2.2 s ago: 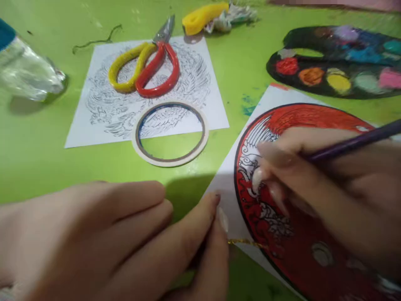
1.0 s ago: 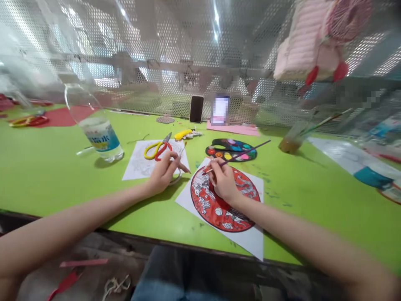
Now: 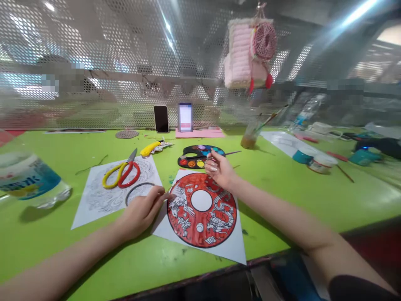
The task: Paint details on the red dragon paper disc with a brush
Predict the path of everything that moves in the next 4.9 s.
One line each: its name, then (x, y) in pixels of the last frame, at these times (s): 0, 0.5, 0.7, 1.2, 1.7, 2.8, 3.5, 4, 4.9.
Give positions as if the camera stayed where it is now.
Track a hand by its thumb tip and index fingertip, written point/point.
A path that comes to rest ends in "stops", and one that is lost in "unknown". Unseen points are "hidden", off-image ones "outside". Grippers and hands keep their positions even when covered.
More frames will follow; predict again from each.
purple paintbrush: (224, 155) (212, 159) (208, 162) (211, 164) (215, 171) stops
twisted gold wire with red tip: (170, 191) (170, 193) (170, 194) (169, 197) (167, 190) (172, 168) hidden hidden (167, 198)
left hand: (164, 196)/(164, 199) (165, 199)/(167, 204) (166, 200)/(167, 205) (163, 199)/(166, 204) (159, 195)/(164, 197) (171, 173)/(166, 172) (172, 175)/(167, 173) (176, 172)/(172, 170) (153, 204)/(158, 201)
right hand: (209, 146)/(207, 157) (194, 165)/(195, 178) (188, 174)/(193, 186) (187, 176)/(191, 189) (186, 182)/(190, 194) (188, 183)/(191, 194) (188, 183)/(191, 194) (187, 183)/(191, 192) (190, 184)/(193, 196)

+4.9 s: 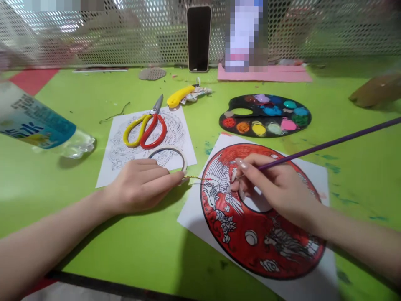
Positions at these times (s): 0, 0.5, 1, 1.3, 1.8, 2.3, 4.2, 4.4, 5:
purple paintbrush: (316, 148) (293, 158) (303, 155) (305, 151) (309, 150) (299, 154) hidden (274, 164) (224, 144)
twisted gold wire with red tip: (198, 178) (198, 177) (196, 163) (200, 172) (200, 170) (195, 178) (207, 204) (205, 214) (207, 215)
left hand: (177, 182)/(185, 180) (176, 180)/(185, 179) (175, 171)/(179, 171) (179, 178)/(182, 174) (175, 174)/(181, 172) (172, 178)/(179, 178) (182, 200)/(191, 202) (183, 220)/(194, 216) (186, 230)/(193, 220)

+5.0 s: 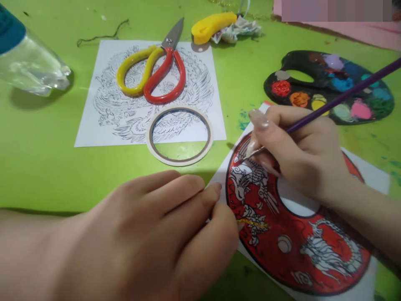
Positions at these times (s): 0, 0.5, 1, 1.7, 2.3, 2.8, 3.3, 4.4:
purple paintbrush: (323, 110) (316, 115) (316, 116) (319, 115) (321, 116) (319, 125) (319, 127) (324, 128)
left hand: (219, 241)/(224, 221) (220, 240)/(219, 223) (220, 239)/(219, 226) (227, 246)/(218, 222) (225, 242)/(214, 224) (224, 239)/(214, 225) (228, 237)/(212, 226) (219, 227)/(212, 222)
right hand: (253, 115)/(270, 156) (251, 117)/(262, 155) (249, 118)/(262, 158) (251, 117)/(263, 155) (256, 114)/(269, 153) (248, 124)/(263, 159) (242, 130)/(265, 164) (251, 119)/(272, 161)

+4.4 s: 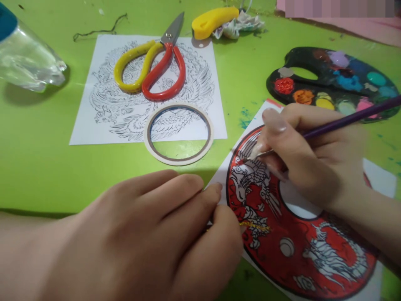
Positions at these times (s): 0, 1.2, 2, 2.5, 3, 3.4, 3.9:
purple paintbrush: (331, 126) hidden outside outside outside outside hidden
paper with red dragon disc: (302, 208) (302, 208) (309, 215) (302, 237) (304, 251) (312, 246) (318, 268)
twisted gold wire with red tip: (254, 226) (256, 232) (247, 188) (246, 175) (200, 212) (216, 203) (226, 158)
left hand: (218, 230)/(211, 225) (213, 238)/(214, 220) (222, 221)/(219, 179) (254, 203)/(225, 181) (170, 263)/(189, 221) (208, 237)/(212, 198) (206, 208)/(200, 187)
right hand: (252, 117)/(274, 161) (340, 69)/(308, 110) outside/(385, 241) outside outside/(394, 261) (389, 298)/(395, 286) unknown

